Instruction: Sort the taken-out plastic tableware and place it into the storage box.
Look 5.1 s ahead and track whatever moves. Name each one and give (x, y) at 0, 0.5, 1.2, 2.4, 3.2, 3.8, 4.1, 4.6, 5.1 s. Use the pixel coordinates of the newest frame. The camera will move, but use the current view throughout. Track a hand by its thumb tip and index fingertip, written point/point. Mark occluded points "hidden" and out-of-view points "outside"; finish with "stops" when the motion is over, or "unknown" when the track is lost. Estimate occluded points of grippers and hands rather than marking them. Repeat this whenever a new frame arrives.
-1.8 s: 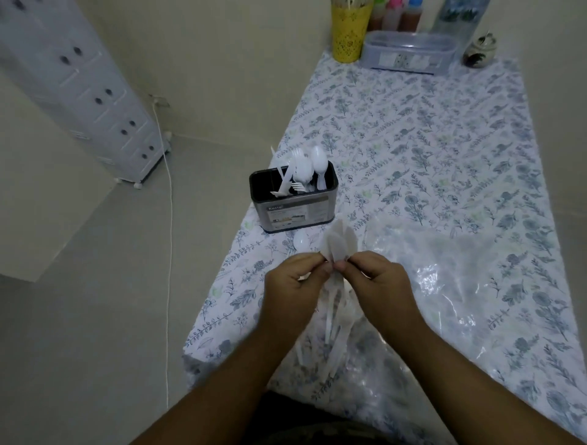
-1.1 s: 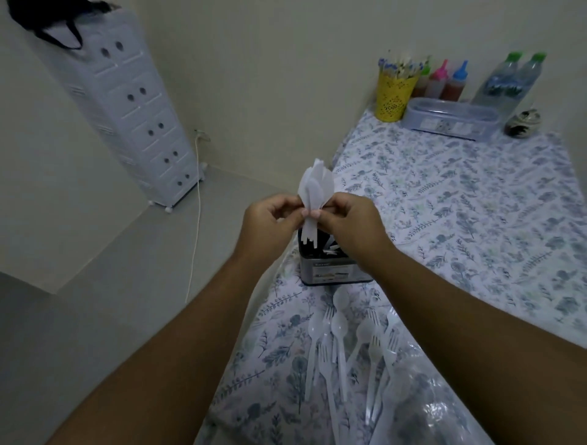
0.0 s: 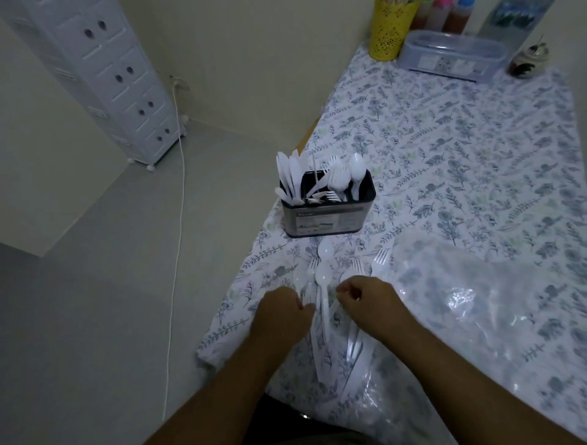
bunch of white plastic forks: (360, 273) (360, 273) (376, 328) (416, 345) (413, 337) (425, 349) (427, 355) (420, 358) (434, 351)
left hand: (313, 302)/(298, 314) (338, 328)/(333, 334) (318, 313)/(320, 320) (325, 301)/(316, 297) (341, 324)/(343, 314) (374, 357)/(362, 346) (365, 343)/(363, 339) (387, 338)/(386, 344) (362, 319)/(357, 320)
right hand: (339, 289)/(336, 290) (344, 317)/(347, 335) (357, 315)/(355, 324) (390, 328)/(378, 327) (390, 328)/(378, 322) (401, 331)/(390, 335) (395, 337)/(397, 348) (389, 336)/(389, 350) (399, 336)/(393, 340)

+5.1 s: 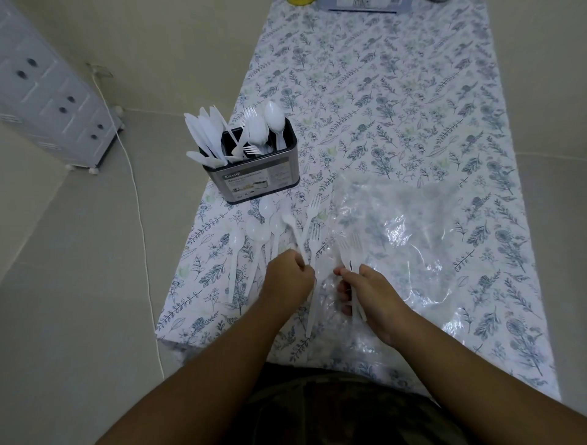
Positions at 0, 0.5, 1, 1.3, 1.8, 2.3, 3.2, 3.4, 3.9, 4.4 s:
bunch of white plastic forks: (352, 271) (346, 267) (356, 270) (348, 271) (353, 273) (345, 269) (329, 275) (327, 277) (316, 265) (285, 181)
left hand: (307, 265)/(303, 267) (326, 286)/(327, 296) (307, 263)/(307, 258) (326, 264)/(325, 260) (310, 240)/(304, 231) (334, 278)/(332, 250) (321, 271)/(323, 264) (322, 270)/(318, 263) (314, 264)/(309, 249) (277, 187)/(276, 166)
right hand: (339, 271)/(336, 276) (341, 260)/(337, 264) (345, 271)/(336, 265) (337, 262)/(328, 266) (340, 273)/(337, 275) (335, 259)/(330, 266) (325, 263)/(316, 282) (327, 271)/(319, 287) (319, 266)/(309, 266) (286, 190)/(278, 177)

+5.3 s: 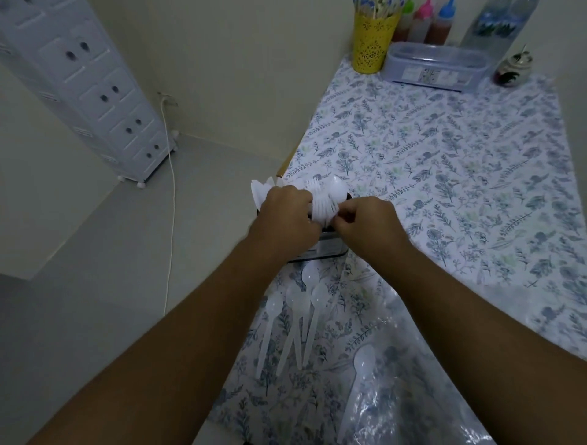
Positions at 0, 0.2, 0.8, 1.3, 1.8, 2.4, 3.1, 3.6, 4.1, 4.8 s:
bunch of white plastic spoons: (299, 318) (299, 318) (299, 318) (299, 318) (299, 318) (299, 318) (348, 361) (358, 383) (358, 375) (377, 388)
left hand: (316, 222)/(304, 221) (302, 224)/(306, 205) (282, 342)/(284, 343) (331, 238)/(319, 199) (294, 291)/(295, 264) (281, 332)/(279, 326) (310, 359)/(308, 350) (302, 341)/(294, 336) (350, 386)/(344, 372) (307, 343)/(304, 330)
right hand: (334, 217)/(330, 220) (344, 215)/(344, 212) (345, 315)/(340, 288) (331, 228)/(332, 184) (332, 293)/(330, 262) (320, 340)/(318, 323) (340, 343)/(334, 337) (351, 362)/(341, 352) (352, 357)/(343, 348) (367, 364)/(362, 342)

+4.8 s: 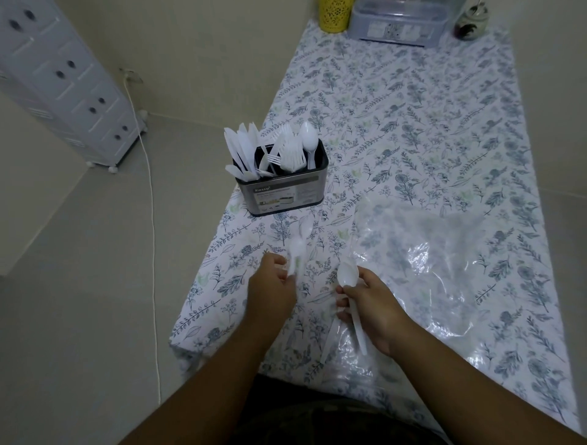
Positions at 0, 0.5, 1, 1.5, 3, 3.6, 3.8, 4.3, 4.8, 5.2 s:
bunch of white plastic spoons: (353, 303) (363, 294) (402, 315) (400, 312) (378, 289) (350, 285) (345, 285) (338, 181) (316, 121) (316, 139)
left hand: (290, 277)/(286, 266) (340, 300)/(340, 298) (347, 327)/(341, 315) (392, 310)/(389, 297) (366, 289)/(374, 278) (346, 274)/(348, 270) (342, 271)/(344, 267) (344, 171)/(342, 160) (313, 115)/(313, 99) (308, 125)/(312, 109)
right hand: (345, 288)/(339, 270) (356, 281)/(349, 269) (383, 300)/(383, 283) (386, 280)/(376, 276) (376, 277)/(365, 261) (352, 276)/(342, 252) (347, 275)/(345, 254) (348, 178)/(349, 161) (324, 122)/(329, 95) (330, 133)/(331, 120)

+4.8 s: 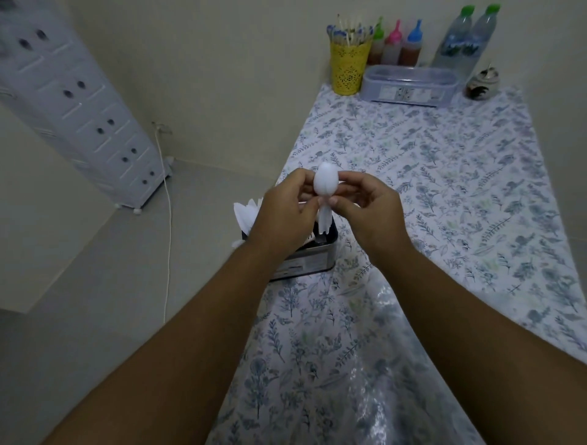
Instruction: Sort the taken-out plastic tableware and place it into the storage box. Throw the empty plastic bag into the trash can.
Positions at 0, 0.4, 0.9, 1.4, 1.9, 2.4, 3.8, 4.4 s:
bunch of white plastic spoons: (325, 197) (325, 213) (319, 215) (319, 215) (319, 215) (319, 215) hidden hidden
clear plastic bag: (399, 367) (399, 367) (399, 367) (399, 367) (441, 407) (441, 411) outside outside
left hand: (320, 198)/(321, 184) (316, 208)/(319, 191) (414, 425)/(401, 363) (425, 424)/(408, 338) (394, 367)/(383, 326) (382, 326)/(374, 331) outside outside
right hand: (332, 204)/(337, 178) (339, 213)/(340, 199) (425, 403)/(432, 355) (421, 386)/(433, 337) (478, 412)/(498, 373) (538, 414)/(510, 423) outside outside

